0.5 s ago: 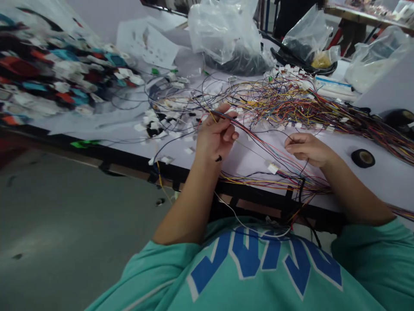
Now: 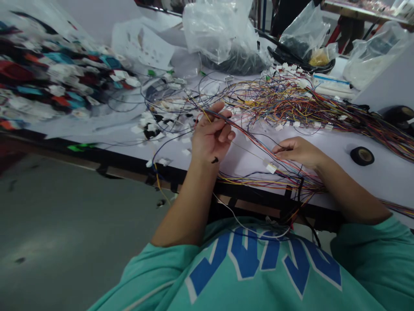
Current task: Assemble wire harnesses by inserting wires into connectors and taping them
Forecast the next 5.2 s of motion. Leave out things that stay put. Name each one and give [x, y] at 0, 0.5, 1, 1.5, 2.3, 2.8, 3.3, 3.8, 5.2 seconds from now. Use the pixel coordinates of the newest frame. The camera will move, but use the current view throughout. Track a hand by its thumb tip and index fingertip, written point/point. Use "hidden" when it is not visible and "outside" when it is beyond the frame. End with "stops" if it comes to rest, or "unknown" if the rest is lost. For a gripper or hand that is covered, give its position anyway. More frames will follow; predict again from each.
multicolored wire harness: [265, 152] [267, 155] [268, 155] [273, 160] [272, 158] [270, 160] [268, 159] [267, 159] [260, 155]
left hand: [221, 115]/[219, 95] [234, 116]/[235, 116] [241, 120]/[241, 123] [261, 139]/[259, 137] [252, 130]/[247, 129] [243, 122]/[232, 132] [242, 118]/[234, 122] [228, 116]/[221, 116] [217, 119]/[215, 117]
right hand: [275, 158]/[272, 156] [278, 154]/[278, 153] [282, 143]/[281, 142] [268, 143]/[274, 145] [285, 139]/[294, 140] [291, 143]/[299, 144] [294, 147]/[293, 150] [284, 124]/[285, 133] [224, 108]/[225, 118]

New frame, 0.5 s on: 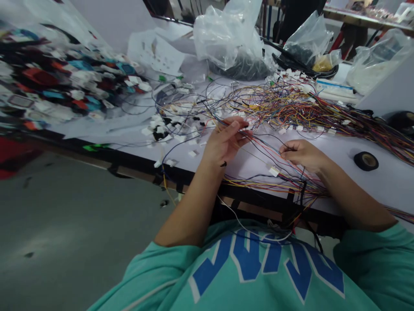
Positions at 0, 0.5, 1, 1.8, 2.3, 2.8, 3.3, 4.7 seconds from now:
multicolored wire harness: [270, 158] [271, 158] [276, 163] [275, 161] [273, 163] [271, 162] [270, 162] [264, 158]
left hand: [239, 120]/[240, 120] [246, 123]/[245, 126] [265, 143]/[263, 141] [256, 133]/[252, 133] [248, 126]/[237, 135] [246, 122]/[239, 125] [233, 120]/[226, 120] [223, 122]/[221, 120]
right hand: [281, 157]/[281, 156] [285, 147]/[284, 146] [272, 146]/[277, 149] [288, 142]/[297, 144] [294, 147]/[302, 148] [297, 151]/[296, 154] [288, 129]/[288, 137] [230, 112]/[230, 122]

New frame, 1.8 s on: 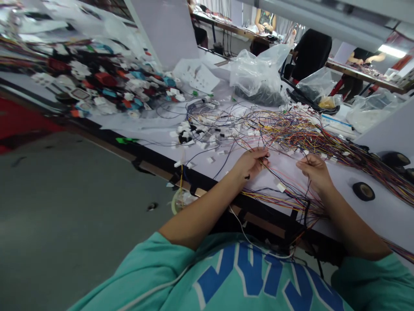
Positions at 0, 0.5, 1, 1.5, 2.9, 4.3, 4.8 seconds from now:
multicolored wire harness: [283, 179] [282, 180] [281, 179] [280, 178] [273, 174] hidden [243, 166]
left hand: [269, 152]/[266, 151] [264, 145]/[255, 151] [264, 142]/[258, 144] [254, 138]/[249, 138] [241, 138]/[242, 137] [199, 122]/[202, 122] [203, 117]/[210, 118]
right hand: [296, 164]/[303, 166] [301, 168]/[307, 170] [305, 172]/[302, 175] [299, 152]/[298, 159] [252, 132]/[250, 139] unknown

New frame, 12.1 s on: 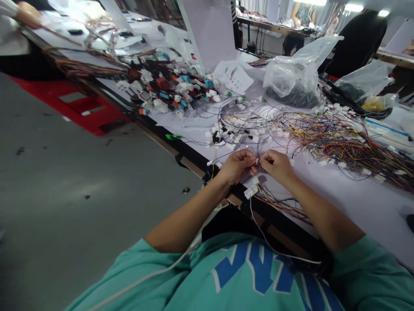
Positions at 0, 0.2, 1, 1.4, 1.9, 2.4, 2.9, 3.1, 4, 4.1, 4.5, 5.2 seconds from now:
multicolored wire harness: [270, 181] [270, 181] [281, 185] [293, 191] [289, 188] [295, 188] [313, 204] [319, 209] [317, 202] [316, 202] [319, 204] [323, 205]
black tape roll: [411, 222] [411, 222] [411, 222] [411, 222] [411, 222] [411, 222] [411, 222] [411, 222] [331, 181] [328, 181] [329, 182] [314, 157]
small white connector: [257, 161] [257, 161] [256, 151] [268, 148] [284, 144] [303, 139] [322, 158] [337, 156] hidden hidden hidden [348, 178]
left hand: [260, 160]/[256, 159] [261, 160]/[256, 160] [258, 150]/[254, 150] [275, 172]/[273, 168] [280, 166]/[279, 169] [299, 157]/[298, 166] [321, 172]/[320, 175] [320, 167]/[318, 171] unknown
right hand: [262, 162]/[262, 165] [261, 161]/[261, 164] [272, 176]/[276, 176] [290, 158]/[290, 159] [290, 162]/[288, 161] [294, 167]/[291, 164] [324, 157]/[320, 156] [372, 175]/[367, 164] [335, 194]/[329, 192] [333, 193]/[327, 192] [328, 192]/[327, 184] [330, 181]/[326, 173]

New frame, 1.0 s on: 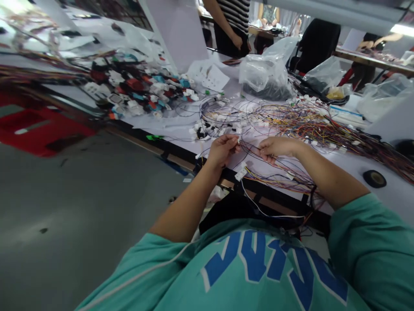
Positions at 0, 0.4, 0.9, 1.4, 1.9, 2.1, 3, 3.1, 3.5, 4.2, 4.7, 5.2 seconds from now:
multicolored wire harness: [265, 164] [276, 168] [272, 166] [276, 164] [292, 173] [296, 175] [294, 170] [294, 170] [295, 170] [297, 169] [300, 171] [301, 171]
black tape roll: [374, 179] [374, 179] [374, 179] [374, 179] [374, 179] [374, 179] [304, 155] [303, 155] [304, 156] [288, 136] [299, 145] [298, 141]
small white connector: [239, 138] [249, 134] [262, 128] [277, 122] [294, 135] [304, 131] hidden hidden hidden [313, 145] [315, 146] [321, 145]
left hand: [241, 137]/[237, 138] [258, 154]/[257, 152] [263, 150]/[262, 153] [276, 137]/[276, 145] [294, 146]/[294, 148] [293, 142]/[292, 145] unknown
right hand: [257, 158]/[260, 157] [269, 140]/[269, 140] [270, 143]/[268, 142] [274, 147]/[271, 145] [295, 134]/[292, 134] [332, 143]/[328, 136] [306, 159]/[302, 161] [304, 160]/[302, 161] [301, 161]/[301, 156] [300, 150]/[297, 145] [305, 148]/[300, 150] [311, 144]/[305, 149]

